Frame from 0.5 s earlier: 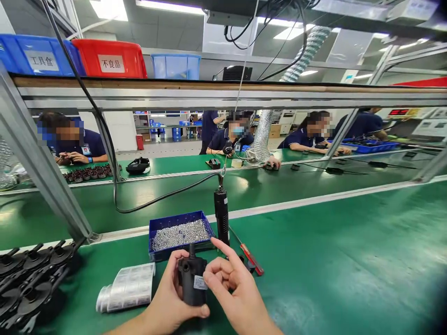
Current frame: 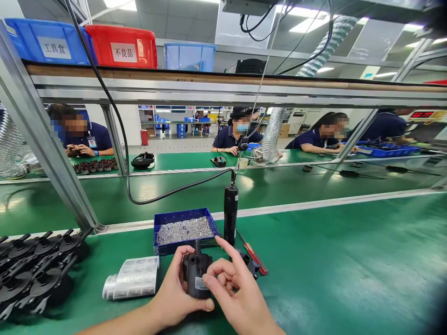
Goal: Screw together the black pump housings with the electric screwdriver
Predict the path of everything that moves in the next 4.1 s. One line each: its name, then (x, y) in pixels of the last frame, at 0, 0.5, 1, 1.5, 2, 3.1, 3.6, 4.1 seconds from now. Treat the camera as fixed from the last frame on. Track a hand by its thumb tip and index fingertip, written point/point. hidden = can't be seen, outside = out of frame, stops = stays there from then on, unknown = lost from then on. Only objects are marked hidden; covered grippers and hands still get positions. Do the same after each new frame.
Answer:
black pump housing: (198, 274) (195, 276) (203, 289) (196, 278) (209, 282) (252, 272) stops
small silver label sticker: (201, 284) (199, 284) (211, 303) (203, 276) (212, 282) hidden hidden (256, 284)
small silver label sticker: (213, 239) (208, 247) (206, 234) hidden hidden (205, 245) (204, 274) (200, 287)
left hand: (216, 310)/(195, 254) (217, 318)/(195, 257) (219, 327)/(203, 270) (209, 302)/(196, 251) (182, 256)/(198, 246) (201, 293)/(189, 246) (193, 294)/(193, 258) (194, 295)/(194, 257)
right hand: (206, 270)/(214, 239) (207, 282)/(209, 250) (196, 306)/(208, 241) outside unknown

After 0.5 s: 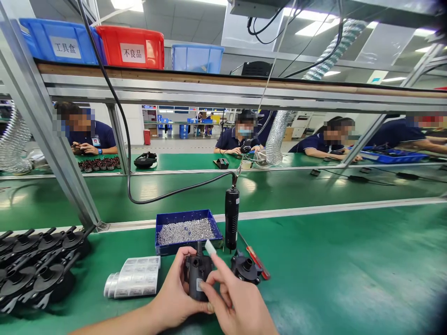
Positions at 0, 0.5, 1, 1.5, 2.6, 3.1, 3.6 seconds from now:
black pump housing: (198, 276) (206, 290) (198, 279) (212, 284) (256, 275) stops
small silver label sticker: (200, 285) (212, 305) (204, 277) (214, 283) hidden hidden (259, 287)
small silver label sticker: (210, 248) (209, 235) hidden hidden (207, 246) (206, 275) (201, 288)
left hand: (218, 320)/(197, 258) (220, 329)/(205, 271) (210, 304)/(198, 252) (184, 256)/(200, 247) (201, 294)/(191, 246) (194, 295)/(195, 259) (195, 296)/(196, 258)
right hand: (209, 283)/(211, 251) (197, 307)/(211, 242) outside unknown

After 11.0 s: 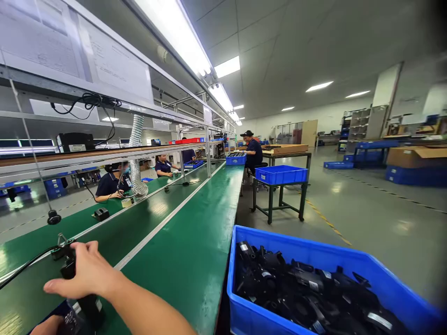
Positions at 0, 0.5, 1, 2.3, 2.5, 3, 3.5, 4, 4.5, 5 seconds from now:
black electric screwdriver: (82, 296) (84, 287) (84, 296) outside outside outside outside outside outside outside
right hand: (36, 306)/(70, 246) (38, 307)/(68, 252) (49, 308)/(72, 287) outside outside outside outside outside outside outside

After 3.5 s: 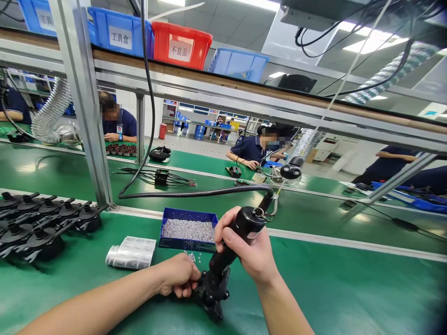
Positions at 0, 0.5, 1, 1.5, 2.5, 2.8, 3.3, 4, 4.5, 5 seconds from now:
black electric screwdriver: (236, 240) (244, 246) (242, 243) (225, 244) (224, 243) (217, 243) (227, 245) stops
black pump housing: (211, 293) (214, 295) (203, 299) (203, 302) (204, 301) stops
left hand: (204, 281)/(194, 283) (215, 293)/(199, 281) (200, 301)/(193, 284) (200, 302)/(192, 290) unknown
right hand: (220, 229)/(223, 227) (236, 256)/(236, 238) (230, 239)/(235, 231) (207, 228)/(216, 229) (208, 246)/(208, 231) (237, 236)/(205, 223) (218, 241)/(213, 224) (217, 233)/(213, 226) (217, 231)/(212, 227) (213, 233)/(210, 229)

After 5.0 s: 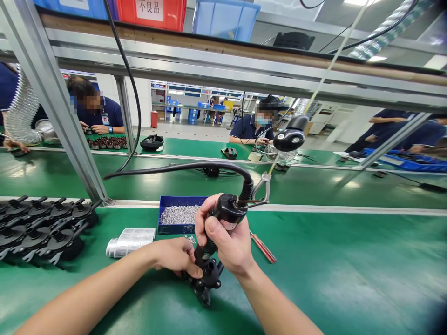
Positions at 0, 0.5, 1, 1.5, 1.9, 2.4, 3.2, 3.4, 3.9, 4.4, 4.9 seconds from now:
black electric screwdriver: (219, 226) (221, 223) (224, 216) (220, 213) (220, 213) (220, 213) (220, 213) (220, 213) (220, 213) (220, 213) (225, 214)
black pump housing: (207, 279) (207, 278) (218, 283) (220, 279) (254, 296) (265, 308) (269, 310) (250, 301) (218, 281) (203, 282) (205, 285)
left hand: (201, 280)/(193, 270) (202, 280)/(196, 268) (219, 289)/(203, 272) (184, 250)/(185, 251) (184, 253)/(189, 259) (185, 249)/(190, 257) (190, 251)/(193, 258) (200, 265)/(203, 264) (209, 290)/(203, 275) (200, 281)/(193, 267) (199, 282)/(193, 269)
right hand: (203, 218)/(202, 214) (219, 213)/(209, 205) (213, 205)/(209, 199) (216, 286)/(212, 242) (286, 319)/(250, 268) (313, 333)/(253, 273) (314, 330)/(249, 271) outside/(245, 270) (204, 292)/(212, 263) (227, 199)/(234, 185) (220, 196)/(214, 185)

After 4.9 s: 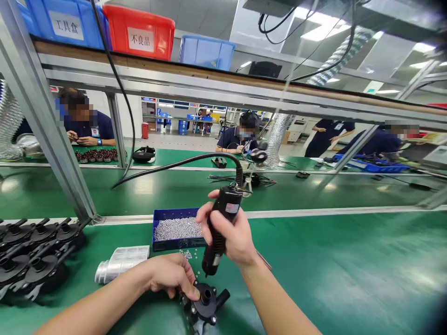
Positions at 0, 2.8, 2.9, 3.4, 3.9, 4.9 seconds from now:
black electric screwdriver: (221, 228) (210, 247) (212, 248) (217, 249) (219, 243) (213, 250)
black pump housing: (205, 307) (187, 287) (191, 287) (199, 283) (199, 277) (209, 293)
left hand: (198, 304)/(191, 289) (189, 292)/(179, 290) (189, 294)/(177, 290) (197, 294)/(185, 293) (203, 306)/(192, 295) (212, 298)/(196, 287)
right hand: (215, 210)/(208, 199) (190, 228)/(200, 224) (189, 229)/(200, 225) (189, 233)/(198, 230) (191, 233)/(199, 232) (193, 225)/(199, 226)

